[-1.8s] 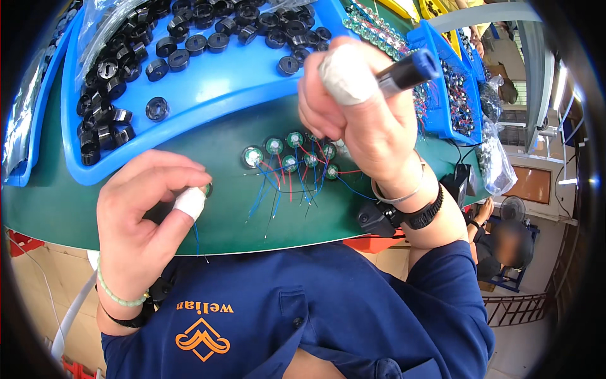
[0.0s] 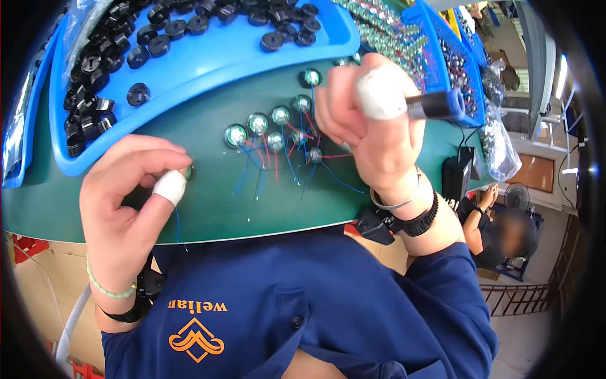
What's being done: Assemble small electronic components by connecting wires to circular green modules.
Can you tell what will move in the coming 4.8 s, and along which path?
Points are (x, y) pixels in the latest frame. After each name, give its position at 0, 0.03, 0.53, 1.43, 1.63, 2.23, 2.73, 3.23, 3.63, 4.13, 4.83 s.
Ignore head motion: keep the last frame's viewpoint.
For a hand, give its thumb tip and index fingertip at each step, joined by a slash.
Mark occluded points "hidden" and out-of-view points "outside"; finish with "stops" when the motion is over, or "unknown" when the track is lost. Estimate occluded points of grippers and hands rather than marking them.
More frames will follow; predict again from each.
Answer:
black marker with blue end: (423, 106) (419, 114) (476, 106) (407, 107) (399, 109) (379, 57) (369, 68) (344, 64) (376, 40) (296, 89) (388, 108)
right hand: (365, 78)/(358, 108) (358, 82)/(351, 109) (439, 60)/(392, 108) (358, 76)/(346, 119) (335, 90)/(331, 124) (309, 38)/(308, 79) (310, 44)/(308, 86) (251, 56)/(270, 94) (264, 23)/(279, 79) (200, 126)/(220, 139) (316, 86)/(319, 116)

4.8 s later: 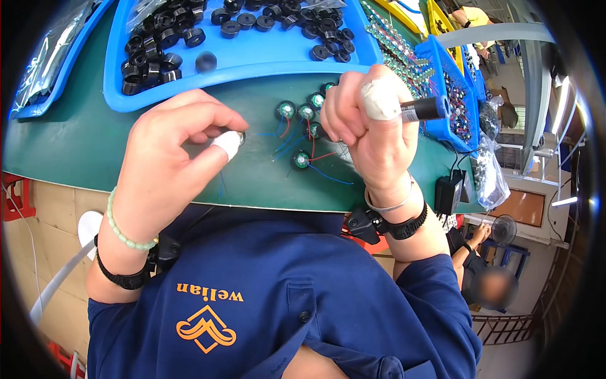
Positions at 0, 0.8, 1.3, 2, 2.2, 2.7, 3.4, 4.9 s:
black marker with blue end: (415, 111) (431, 138) (353, 82) (301, 108) (331, 94) (453, 143) (384, 134) (480, 154)
wired green module in black cap: (241, 138) (241, 134) (225, 124) (265, 143) (274, 148) (298, 160) hidden hidden
left hand: (224, 140)/(234, 129) (226, 137)/(235, 126) (214, 120)/(234, 104) (201, 137)/(220, 96) (208, 156)/(228, 99) (250, 183)/(274, 81) (351, 139)/(383, 102) (478, 111)/(478, 78)
right hand: (373, 88)/(365, 111) (404, 109)/(382, 145) (291, 48)/(290, 102) (223, 111)/(254, 117) (281, 71)/(287, 107) (430, 134)/(428, 124) (376, 142)/(381, 121) (467, 151)/(470, 141)

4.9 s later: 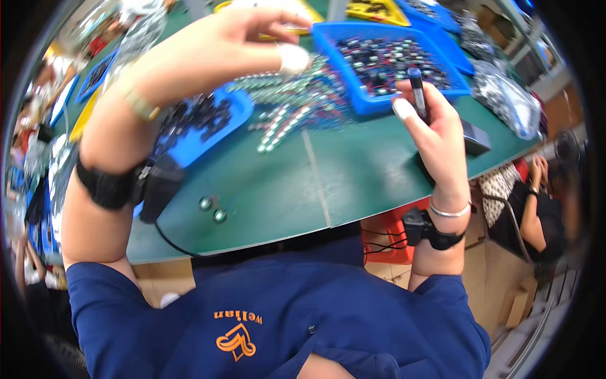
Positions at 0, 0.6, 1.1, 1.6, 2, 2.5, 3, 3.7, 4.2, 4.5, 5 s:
black marker with blue end: (419, 95) (349, 180) (385, 123) (383, 135) (391, 144) stops
strip of wired green circuit boards: hidden hidden hidden hidden (287, 118) (320, 50) (254, 196) (243, 207) (250, 208) (251, 74) hidden
round black plastic cap: hidden hidden hidden hidden hidden (158, 163) (216, 196) (232, 205) (225, 207) (92, 173) hidden
clear plastic bag: (133, 57) (133, 57) (133, 57) (133, 57) (133, 57) (133, 57) (133, 57) (133, 57) (133, 57) (133, 57) (145, 104)
left hand: (300, 75)/(312, 36) (231, 190)/(229, 179) (384, 32)/(354, 2) (167, 162)/(169, 131) (175, 180)/(179, 167) (157, 173)/(163, 158) (208, 207)/(221, 177) (233, 223)/(231, 194) (228, 221)/(227, 197) (87, 156)/(97, 148) (128, 78)/(138, 72)
right hand: (398, 105)/(403, 90) (338, 186)/(341, 171) (391, 137)/(388, 115) (390, 144)/(387, 118) (309, 128)/(294, 121) (321, 79)/(326, 66) (261, 213)/(262, 195) (254, 221)/(254, 208) (254, 223)/(257, 206) (226, 106)/(231, 106) (155, 40)/(172, 47)

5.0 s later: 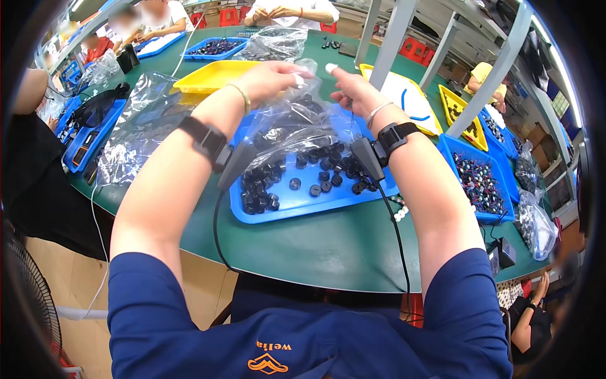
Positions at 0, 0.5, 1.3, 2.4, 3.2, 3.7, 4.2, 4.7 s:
strip of wired green circuit boards: hidden hidden (372, 73) (428, 74) (496, 196) (446, 274) (397, 304) (395, 306)
clear plastic bag: (294, 118) (299, 112) (311, 92) (330, 78) (197, 45) (125, 135) (198, 273) (203, 249)
empty yellow tray: (220, 77) (235, 78) (244, 83) stops
left hand: (292, 83)/(299, 84) (276, 90)/(277, 93) (294, 65)/(298, 68) (290, 12)/(299, 11) (179, 46)/(183, 42) (87, 155)/(92, 129) (173, 269)/(180, 268) (202, 237)/(211, 248)
right hand: (327, 67)/(330, 83) (336, 80)/(334, 83) (366, 51)/(343, 53) (438, 38)/(419, 31) (478, 203)/(467, 165) (425, 283)/(422, 272) (385, 315)/(377, 308) (382, 318)/(376, 307)

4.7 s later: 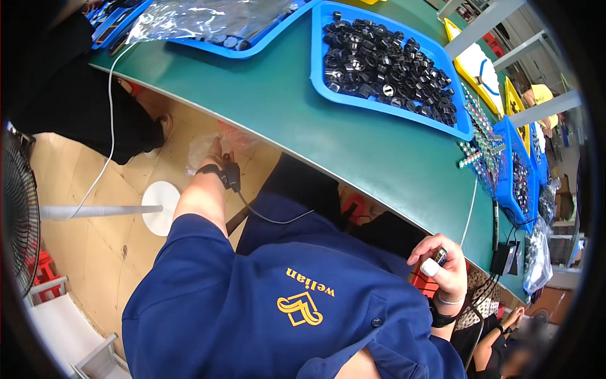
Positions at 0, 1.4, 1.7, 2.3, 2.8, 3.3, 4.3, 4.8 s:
strip of wired green circuit boards: (439, 256) (480, 194) (463, 194) (443, 185) (441, 187) (443, 191) (491, 216) (494, 215)
round black plastic cap: hidden (446, 154) (447, 180) (448, 178) (448, 179) (453, 181) (462, 184) (462, 184)
left hand: (219, 135)/(225, 150) (438, 157)/(441, 135) (437, 187)/(440, 161) (433, 187)/(441, 164) (434, 189)/(442, 170) (440, 178)/(450, 173) (461, 148)/(461, 142) (401, 100)/(411, 96)
right hand: (424, 265)/(420, 252) (476, 212)/(478, 194) (461, 211)/(465, 193) (441, 202)/(447, 183) (436, 201)/(450, 184) (436, 193)/(445, 185) (490, 218)/(491, 210) (497, 218)/(496, 207)

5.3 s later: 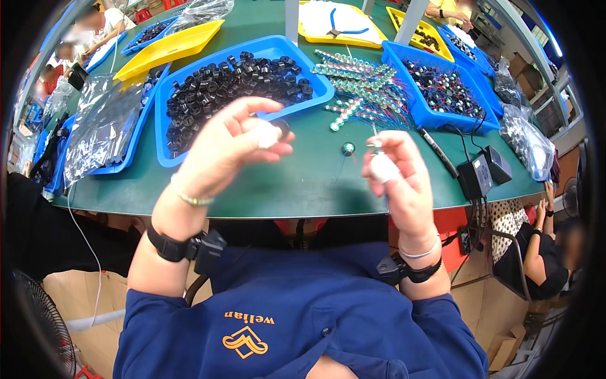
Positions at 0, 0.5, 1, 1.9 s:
strip of wired green circuit boards: (376, 148) (325, 162) (310, 169) (312, 160)
round black plastic cap: (279, 129) (294, 161) (292, 165) (298, 146)
left hand: (274, 131)/(279, 116) (285, 171)/(296, 143) (280, 167)/(294, 149) (289, 153)/(297, 128)
right hand: (376, 163)/(373, 143) (323, 182)/(321, 161) (316, 186)/(311, 163) (306, 168)/(313, 156)

